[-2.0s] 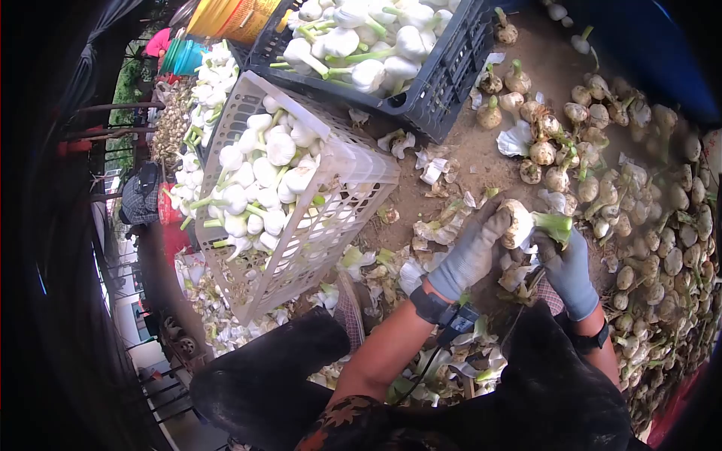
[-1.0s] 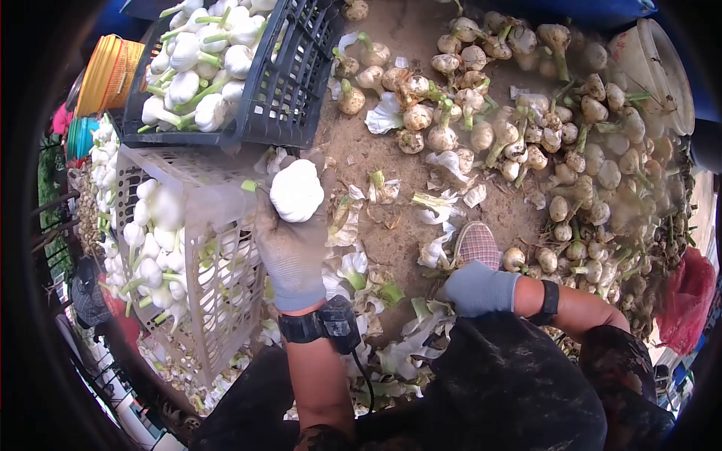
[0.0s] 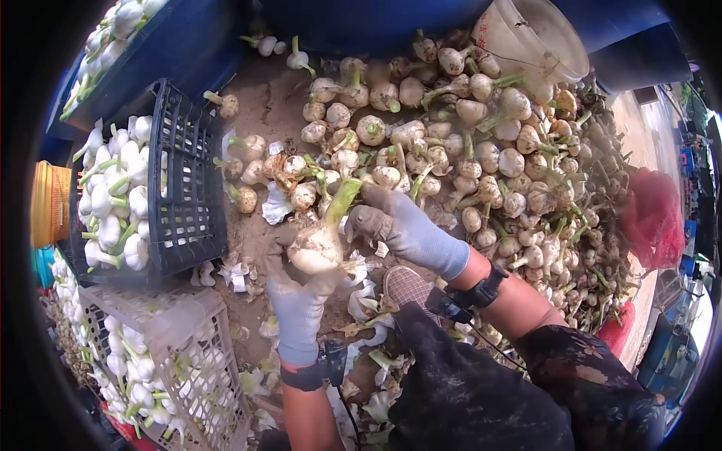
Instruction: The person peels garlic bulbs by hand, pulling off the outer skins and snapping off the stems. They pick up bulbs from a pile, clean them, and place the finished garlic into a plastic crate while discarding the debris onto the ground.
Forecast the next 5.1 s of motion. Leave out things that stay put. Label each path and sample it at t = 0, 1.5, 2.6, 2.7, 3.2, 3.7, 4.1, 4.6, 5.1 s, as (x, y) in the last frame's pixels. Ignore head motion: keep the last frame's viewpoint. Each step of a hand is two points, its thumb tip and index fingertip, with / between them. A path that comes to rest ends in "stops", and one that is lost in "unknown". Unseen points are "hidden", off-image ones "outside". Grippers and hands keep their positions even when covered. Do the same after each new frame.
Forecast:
large garlic bulb with thick stem: (317, 248) (300, 296) hidden hidden hidden hidden hidden hidden hidden
garlic bulb with dry leaf on stem: hidden hidden hidden (373, 145) (319, 262) (336, 290) (323, 279) (332, 302) (152, 368)
left hand: (347, 274)/(300, 234) (290, 285)/(293, 270) (224, 292)/(206, 272) (270, 273)/(257, 253) (327, 280)/(312, 236) (333, 312)/(318, 262) (338, 300)/(305, 256) (328, 297)/(327, 278) (142, 379)/(133, 356)
right hand: (346, 219)/(338, 210) (339, 319)/(333, 313) (395, 142)/(396, 120) (383, 147)/(382, 123) (357, 253)/(344, 220) (353, 276)/(369, 277) (350, 277)/(342, 263) (383, 285)/(378, 270) (413, 332)/(389, 317)

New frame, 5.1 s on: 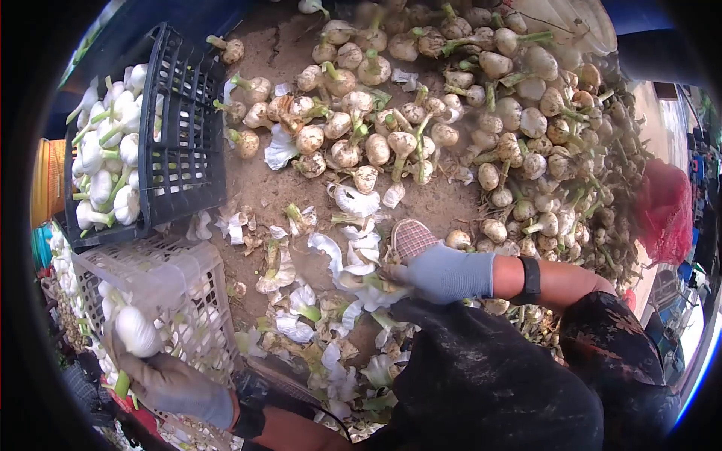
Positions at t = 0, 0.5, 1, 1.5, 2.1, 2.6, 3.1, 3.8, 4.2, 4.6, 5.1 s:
garlic bulb with green stem: (532, 122) (533, 121) (427, 130) (382, 223) (345, 224) (362, 241) (124, 350) hidden hidden hidden hidden
garlic bulb with green stem: hidden hidden hidden hidden hidden hidden hidden (313, 239) (369, 243) (359, 252) (354, 241)
left hand: (125, 346)/(118, 320) (303, 242)/(284, 217) (437, 164)/(422, 110) (411, 244)/(371, 192) (299, 228)/(356, 203) (382, 238)/(359, 213) (114, 352)/(100, 353) (324, 254)/(301, 221) (402, 265)/(341, 214) (381, 273)/(350, 226) (344, 264)/(335, 213)
right hand: (422, 292)/(397, 274) (519, 152)/(520, 127) (451, 139)/(445, 111) (398, 202)/(398, 204) (375, 223)/(371, 205) (389, 255)/(385, 243) (457, 275)/(453, 228) (410, 230)/(402, 211) (379, 222)/(369, 220) (374, 233)/(387, 246) (382, 239)/(389, 231)

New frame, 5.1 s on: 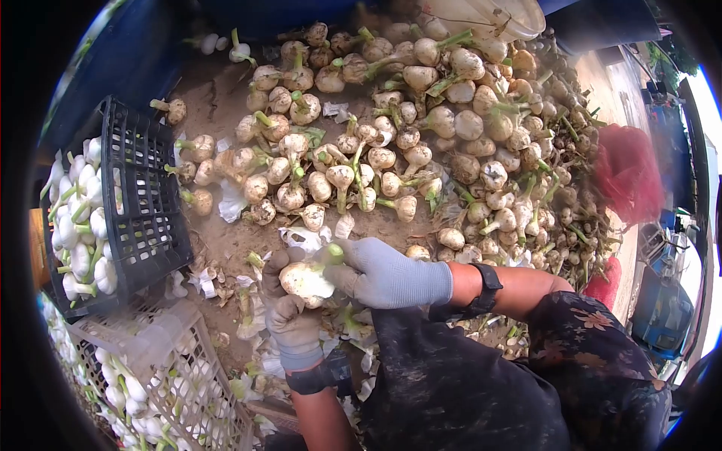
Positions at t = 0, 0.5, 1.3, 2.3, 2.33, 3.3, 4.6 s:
garlic bulb with green stem: (305, 281) (310, 270) (295, 287) (265, 312) (253, 314) hidden hidden
garlic bulb with green stem: hidden hidden hidden hidden hidden (440, 76) (288, 275)
left hand: (299, 303)/(284, 258) (330, 284)/(291, 249) (289, 288)/(289, 270) (231, 314)/(234, 288) (218, 317)/(222, 293) (257, 306)/(236, 281) (267, 291)/(286, 256)
right hand: (328, 275)/(337, 265) (333, 263)/(326, 251) (333, 268)/(315, 254) (368, 288)/(352, 282) (371, 302)/(357, 299) (449, 81)/(438, 69) (320, 283)/(314, 261)

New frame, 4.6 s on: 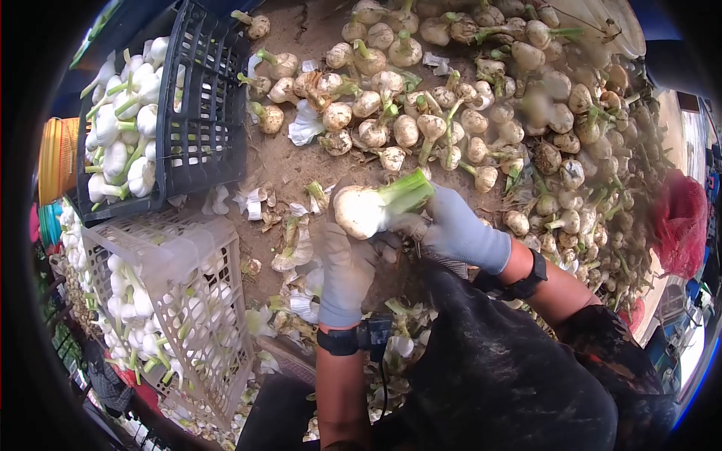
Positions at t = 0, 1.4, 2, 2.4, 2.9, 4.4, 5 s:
garlic bulb with green stem: hidden hidden (450, 210) (395, 236) (370, 225) hidden hidden
garlic bulb with green stem: hidden hidden hidden hidden hidden (428, 204) (411, 222)
left hand: (337, 223)/(361, 191) (134, 312)/(125, 304) (452, 234)/(428, 175) (410, 255)/(382, 206) (367, 245)/(353, 197) (443, 234)/(425, 175) (429, 245)/(416, 193)
right hand: (394, 228)/(393, 203) (503, 160)/(491, 136) (471, 204)/(459, 169) (410, 222)/(427, 219) (402, 232)/(399, 213) (451, 182)/(443, 148) (427, 199)/(429, 215)

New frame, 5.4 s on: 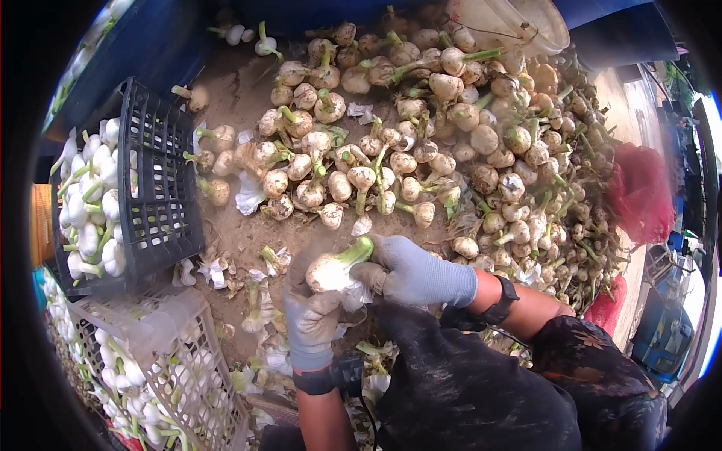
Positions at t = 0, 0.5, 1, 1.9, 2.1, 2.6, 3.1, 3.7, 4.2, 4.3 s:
garlic bulb with green stem: (329, 274) (320, 267) (305, 286) hidden hidden hidden hidden hidden hidden hidden
garlic bulb with green stem: hidden hidden hidden hidden hidden (340, 156) (341, 253) (301, 276) (298, 279) (303, 290)
left hand: (345, 297)/(321, 248) (318, 273)/(308, 243) (305, 271)/(304, 258) (186, 325)/(162, 305) (259, 279)/(243, 256) (319, 239)/(290, 209) (365, 272)/(327, 227) (276, 286)/(295, 254) (295, 282)/(271, 265) (300, 284)/(287, 269)
right hand: (353, 270)/(354, 265) (352, 259)/(347, 239) (347, 295)/(343, 282) (401, 74)/(394, 60) (404, 79)/(401, 67) (368, 134)/(357, 128) (345, 223)/(372, 235) (333, 270)/(330, 255) (329, 304)/(323, 297) (338, 300)/(331, 292)

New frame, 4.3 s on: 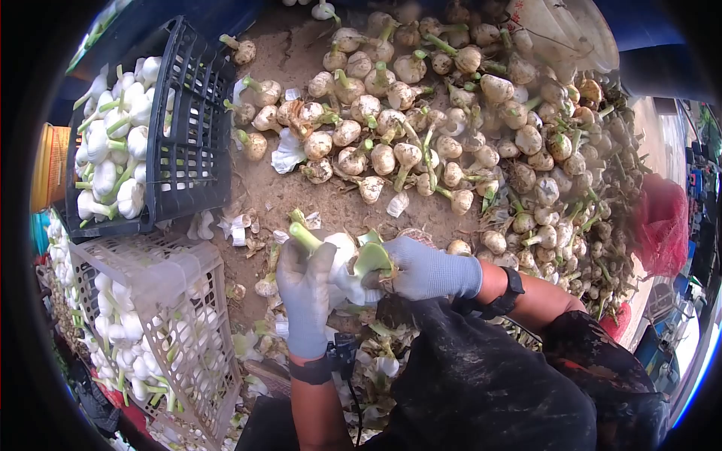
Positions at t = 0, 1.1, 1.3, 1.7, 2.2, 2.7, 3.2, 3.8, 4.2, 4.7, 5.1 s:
garlic bulb with long green stem: hidden (415, 210) (400, 246) (362, 245) (364, 249) (354, 258) hidden hidden hidden hidden hidden
small garlic bulb with green stem: (408, 156) (408, 156) (408, 156) (408, 156) (408, 156) (408, 156) (407, 157) (371, 247) (344, 244) (343, 239) (343, 237)
left hand: (336, 249)/(322, 232) (412, 228)/(394, 194) (411, 257)/(390, 212) (339, 239)/(353, 216) (349, 229)/(340, 215) (352, 253)/(352, 241) (125, 367)/(97, 373) (374, 253)/(359, 220) (359, 263)/(332, 227) (308, 237)/(341, 216) (356, 237)/(329, 210)
right hand: (373, 271)/(366, 262) (442, 210)/(443, 170) (414, 221)/(410, 215) (395, 241)/(403, 236) (391, 242)/(388, 244) (404, 240)/(406, 237) (403, 184)/(400, 153) (379, 210)/(383, 225) (370, 238)/(373, 249) (373, 241)/(370, 229) (374, 249)/(367, 246)

